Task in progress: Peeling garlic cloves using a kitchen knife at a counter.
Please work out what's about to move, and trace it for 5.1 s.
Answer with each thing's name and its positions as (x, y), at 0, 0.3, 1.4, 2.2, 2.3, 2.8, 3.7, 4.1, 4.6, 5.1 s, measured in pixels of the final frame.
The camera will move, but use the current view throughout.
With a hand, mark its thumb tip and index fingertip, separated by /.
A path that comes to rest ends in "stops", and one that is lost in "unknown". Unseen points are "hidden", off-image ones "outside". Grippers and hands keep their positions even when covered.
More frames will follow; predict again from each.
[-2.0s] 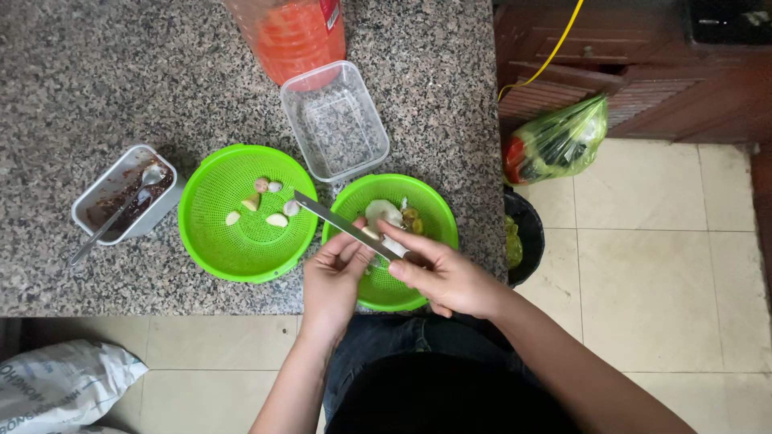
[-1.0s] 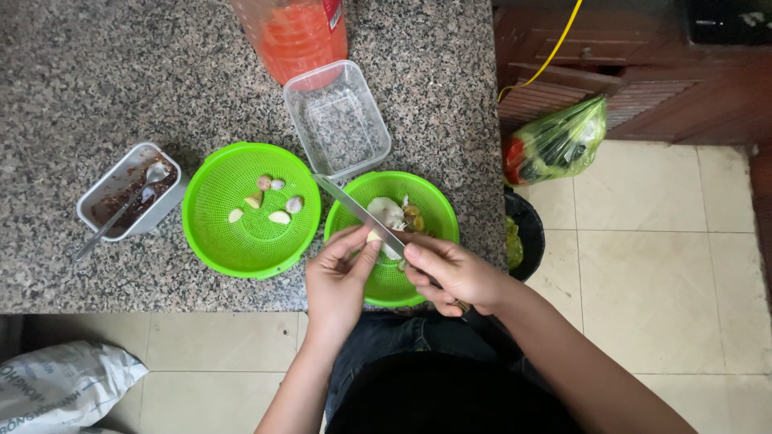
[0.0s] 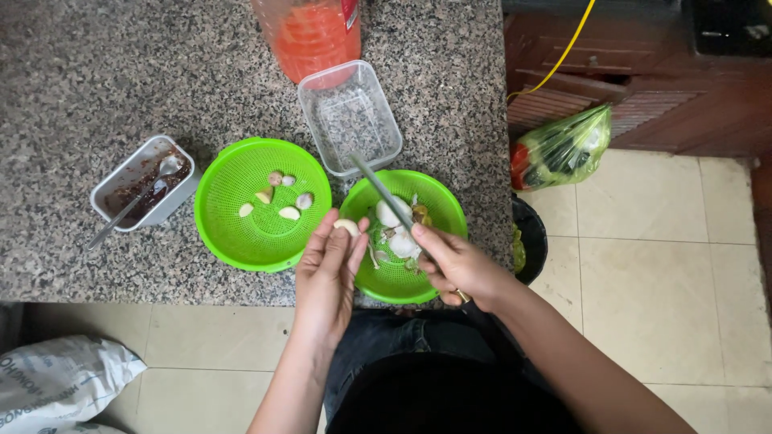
kitchen knife: (405, 223) (389, 235) (396, 226) (393, 225) (393, 225) (391, 228) (401, 228) (405, 229) (403, 228) (395, 232)
peeled garlic clove: (346, 225) (360, 232) (361, 231) (383, 232) stops
left hand: (342, 232)/(339, 213) (368, 242)/(347, 216) (351, 231)/(364, 229) (378, 241)/(377, 225) (378, 239)/(374, 221) (384, 244)/(373, 225) (388, 244)/(380, 225) (383, 251)/(379, 229) (388, 241)/(378, 221) (384, 242)/(378, 227)
right hand: (416, 227)/(404, 232) (400, 238)/(386, 228) (408, 237)/(398, 229) (407, 234)/(390, 220) (408, 234)/(389, 225) (405, 233)/(388, 222) (416, 230)/(391, 239) (420, 226)/(407, 256) (417, 223)/(411, 255) (410, 239)/(390, 229)

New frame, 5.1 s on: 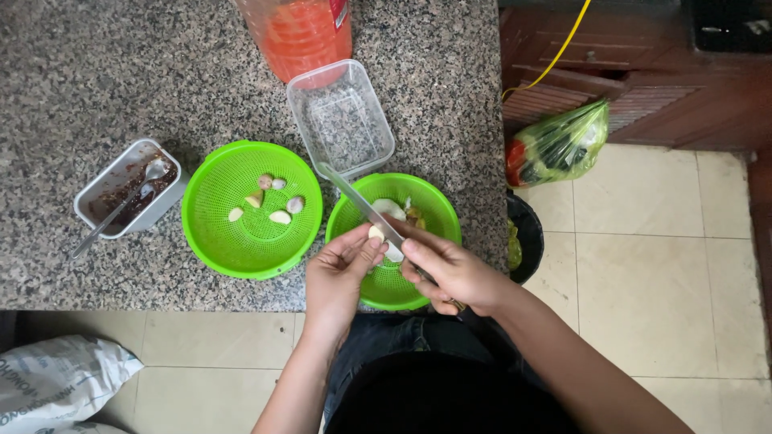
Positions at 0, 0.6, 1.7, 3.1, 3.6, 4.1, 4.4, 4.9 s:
kitchen knife: (390, 234) (391, 230) (427, 219) (379, 250) (394, 237) (365, 256) (359, 256) (355, 257)
peeled garlic clove: (376, 234) (373, 236) (283, 211) (242, 219) stops
garlic bulb piece: hidden hidden (398, 248) (373, 234) (366, 242) (359, 234) stops
left hand: (379, 243)/(373, 228) (370, 243)/(369, 228) (277, 219)/(303, 209) (372, 245)/(372, 225) (353, 241)/(364, 226) (330, 231)/(365, 240) (328, 229)/(357, 235) (331, 235)/(348, 236)
right hand: (406, 241)/(385, 231) (401, 233)/(389, 229) (430, 216)/(414, 227) (397, 269)/(393, 222) (408, 257)/(392, 228) (380, 281)/(370, 229) (375, 282)/(365, 227) (370, 285)/(362, 229)

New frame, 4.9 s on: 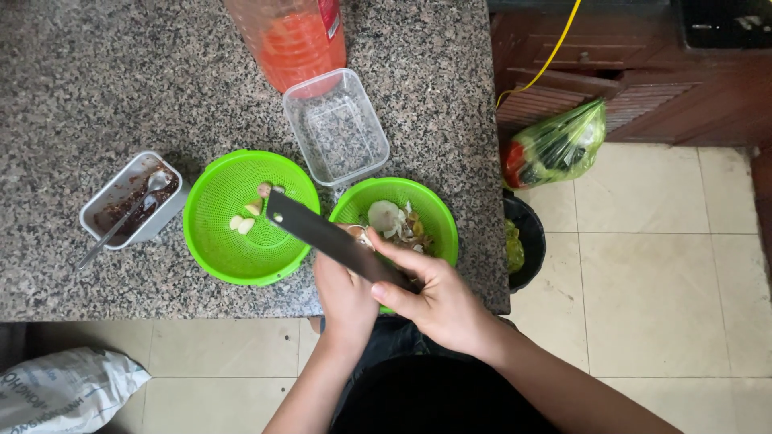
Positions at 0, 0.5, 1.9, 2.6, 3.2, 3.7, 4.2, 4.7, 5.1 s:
kitchen knife: (357, 257) (366, 245) (361, 244) (373, 235) (387, 209) (407, 223) (403, 226) (420, 220) (425, 215)
garlic bulb piece: (359, 236) (366, 229) (372, 231) (384, 225) (385, 224) (386, 236) (377, 240) (379, 241) (362, 233)
left hand: (333, 236)/(349, 237) (345, 238)/(348, 237) (348, 237)/(338, 220) (351, 223)/(363, 217) (358, 217)/(373, 225) (355, 207)/(378, 230) (398, 235)/(382, 218) (381, 242)/(382, 226) (368, 245)/(363, 233)
right hand: (371, 285)/(364, 230) (383, 271)/(374, 228) (363, 270)/(362, 224) (378, 260)/(379, 223) (399, 230)/(388, 225) (413, 204)/(404, 241) (401, 210)/(400, 241) (418, 204)/(421, 234) (424, 212)/(422, 232)

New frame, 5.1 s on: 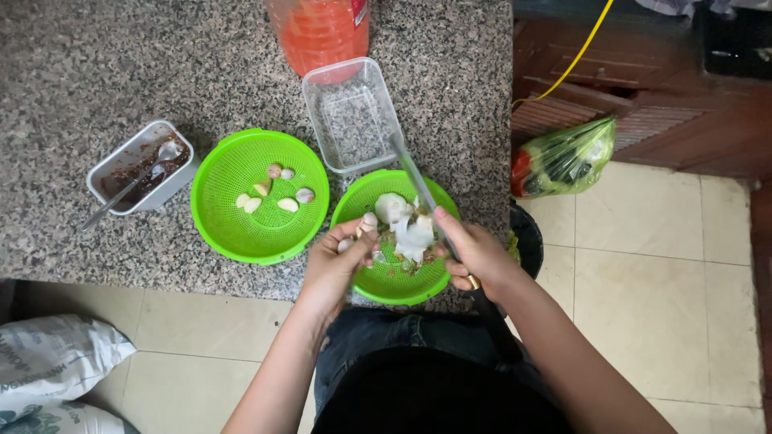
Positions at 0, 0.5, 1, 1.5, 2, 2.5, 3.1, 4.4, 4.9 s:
kitchen knife: (432, 211) (395, 235) (416, 225) (395, 234) (413, 225) (378, 245) (377, 246) (411, 224) (418, 227)
garlic bulb piece: (368, 224) (374, 240) (379, 235) (377, 236) (365, 239) (365, 243) (363, 249) (379, 228) (367, 223)
left hand: (374, 235)/(369, 225) (388, 243)/(386, 233) (391, 240)/(385, 224) (391, 237)/(385, 227) (381, 244)/(370, 227) (385, 250)/(380, 232) (377, 257)/(382, 244) (385, 237)/(378, 214) (360, 229)/(380, 211)
right hand: (432, 208)/(427, 228) (410, 244)/(395, 230) (428, 223)/(413, 228) (406, 237)/(394, 225) (419, 219)/(408, 222) (391, 261)/(383, 232) (388, 263)/(377, 231) (419, 196)/(420, 251) (424, 212)/(413, 252)

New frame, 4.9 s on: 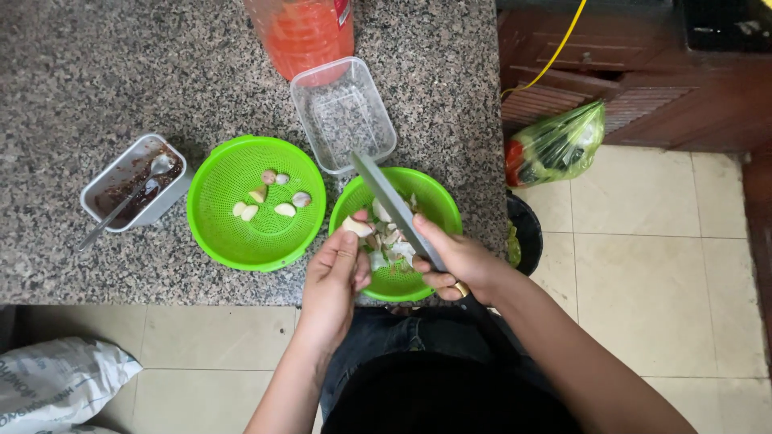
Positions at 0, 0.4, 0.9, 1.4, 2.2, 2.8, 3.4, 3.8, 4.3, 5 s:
kitchen knife: (409, 227) (388, 233) (380, 241) (383, 235) (382, 236) (391, 230) (391, 230) (387, 230) (410, 207) (388, 230)
garlic bulb piece: (357, 227) (364, 235) (369, 238) (366, 234) (368, 237) (372, 235) (364, 230) (366, 229) (380, 233) (374, 235)
left hand: (350, 233)/(369, 213) (360, 243)/(362, 231) (369, 247)/(366, 232) (376, 237)/(373, 226) (382, 240)/(371, 232) (378, 238)/(372, 229) (367, 227)/(370, 231) (367, 229)/(375, 233) (386, 238)/(384, 225) (388, 240)/(371, 226)
right hand: (413, 212)/(405, 252) (398, 239)/(389, 232) (387, 249)/(374, 232) (392, 234)/(379, 233) (394, 240)/(381, 237) (404, 227)/(395, 252) (403, 231)/(383, 241) (396, 238)/(381, 230) (416, 211)/(405, 211) (399, 231)/(383, 227)

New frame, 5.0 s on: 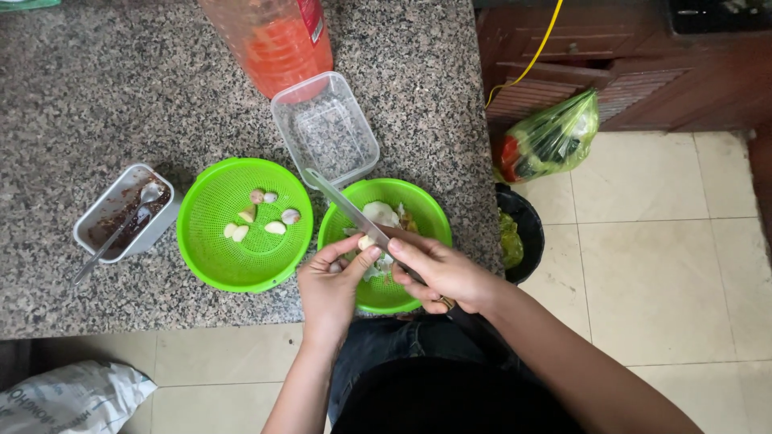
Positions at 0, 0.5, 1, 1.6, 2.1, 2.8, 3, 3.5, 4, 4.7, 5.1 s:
kitchen knife: (380, 237) (407, 220) (383, 237) (380, 240) (377, 242) (396, 222) (375, 244) (378, 245) (402, 223) (373, 242) (388, 229)
garlic bulb piece: (367, 242) (354, 235) (358, 239) (367, 242) (369, 240) (356, 236) (357, 240) (358, 243) (348, 238) (355, 240) (359, 234)
left hand: (382, 247)/(364, 234) (357, 240)/(353, 224) (362, 246)/(362, 224) (370, 246)/(369, 227) (376, 247)/(370, 230) (364, 245)/(355, 225) (366, 245)/(358, 227) (365, 248)/(355, 231) (356, 244)/(351, 227) (369, 246)/(359, 223) (364, 241)/(356, 222)
right hand: (390, 238)/(375, 234) (410, 211)/(399, 242) (389, 244)/(376, 230) (390, 252)/(379, 233) (391, 255)/(376, 232) (407, 225)/(395, 224) (387, 254)/(376, 236) (388, 242)/(369, 250) (404, 207)/(404, 249) (380, 236)/(366, 236) (390, 219)/(381, 247)

